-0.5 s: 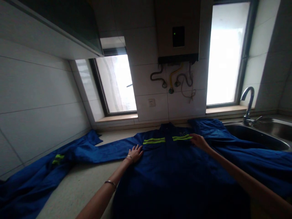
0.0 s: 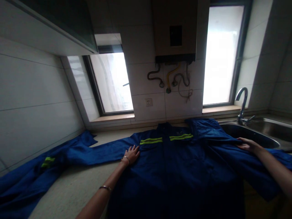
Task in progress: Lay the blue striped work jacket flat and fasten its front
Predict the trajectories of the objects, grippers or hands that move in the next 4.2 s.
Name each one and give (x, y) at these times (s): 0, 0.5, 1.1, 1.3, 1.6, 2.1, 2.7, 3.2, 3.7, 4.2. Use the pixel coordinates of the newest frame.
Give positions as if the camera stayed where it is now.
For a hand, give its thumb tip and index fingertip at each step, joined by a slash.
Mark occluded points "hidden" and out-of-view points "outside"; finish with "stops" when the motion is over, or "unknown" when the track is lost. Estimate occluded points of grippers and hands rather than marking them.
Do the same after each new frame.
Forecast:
left hand: (139, 152)/(139, 146) (139, 152)/(139, 147) (138, 156)/(146, 148) (147, 168)/(157, 157) (148, 166)/(157, 159) (153, 155)/(154, 154) (163, 161)/(165, 160) (164, 164)/(166, 163) (164, 174)/(167, 165) (163, 177)/(166, 173)

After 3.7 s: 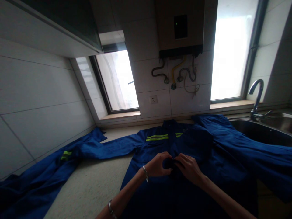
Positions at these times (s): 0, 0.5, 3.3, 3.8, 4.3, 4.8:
blue work jacket with yellow chest stripes: (177, 168) (177, 167) (176, 164) (176, 160) (175, 160) (175, 163)
left hand: (171, 170)/(173, 162) (169, 173)/(172, 169) unknown
right hand: (176, 163)/(174, 161) (176, 170)/(175, 169) (228, 126)/(237, 118) (181, 122)/(180, 121) (174, 123)/(175, 122) (185, 130)/(182, 128)

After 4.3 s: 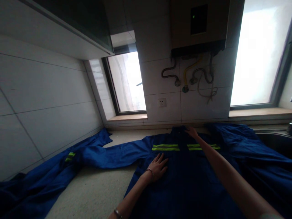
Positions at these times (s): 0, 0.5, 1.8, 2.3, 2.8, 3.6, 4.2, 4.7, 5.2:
blue work jacket with yellow chest stripes: (185, 176) (185, 181) (187, 184) (189, 186) stops
right hand: (185, 131)/(186, 129) (200, 142)/(195, 139) (199, 144)/(198, 143) (201, 146)/(201, 147) (201, 143)/(199, 141) (195, 148)/(192, 143) (185, 149)/(181, 146) (192, 143)/(188, 140) (194, 140)/(189, 138)

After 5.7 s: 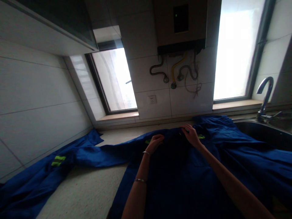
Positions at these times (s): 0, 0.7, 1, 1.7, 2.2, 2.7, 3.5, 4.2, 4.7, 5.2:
left hand: (164, 138)/(164, 138) (168, 139)/(168, 140) (164, 136)/(164, 137) (158, 137)/(159, 137) (174, 130)/(173, 137) (171, 126)/(170, 129) (180, 135)/(180, 133) (177, 141)/(180, 139) (183, 137)/(184, 133) (185, 141)/(184, 135)
right hand: (183, 129)/(181, 128) (172, 139)/(171, 141) (173, 137)/(172, 137) (190, 143)/(189, 142) (186, 130)/(186, 129) (185, 134)/(184, 134) (185, 131)/(184, 130) (188, 128)/(187, 129) (188, 128)/(187, 125) (177, 126)/(177, 126)

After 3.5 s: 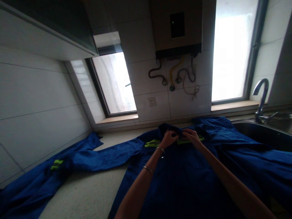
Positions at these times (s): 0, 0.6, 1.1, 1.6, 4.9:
left hand: (179, 137)/(179, 135) (176, 143)/(179, 141) (182, 139)/(183, 135) (184, 143)/(183, 137) (161, 139)/(160, 136)
right hand: (183, 133)/(183, 132) (186, 130)/(185, 131) (186, 130)/(185, 127) (176, 128)/(175, 129) (178, 131)/(178, 131)

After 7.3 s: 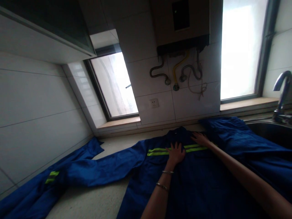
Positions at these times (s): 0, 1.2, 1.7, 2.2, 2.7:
left hand: (185, 150)/(181, 144) (146, 143)/(142, 138) (111, 166)/(109, 162) (155, 152)/(153, 146) (159, 148)/(155, 143)
right hand: (193, 139)/(192, 136) (196, 132)/(194, 127) (221, 130)/(221, 126) (186, 145)/(189, 139) (182, 141)/(185, 136)

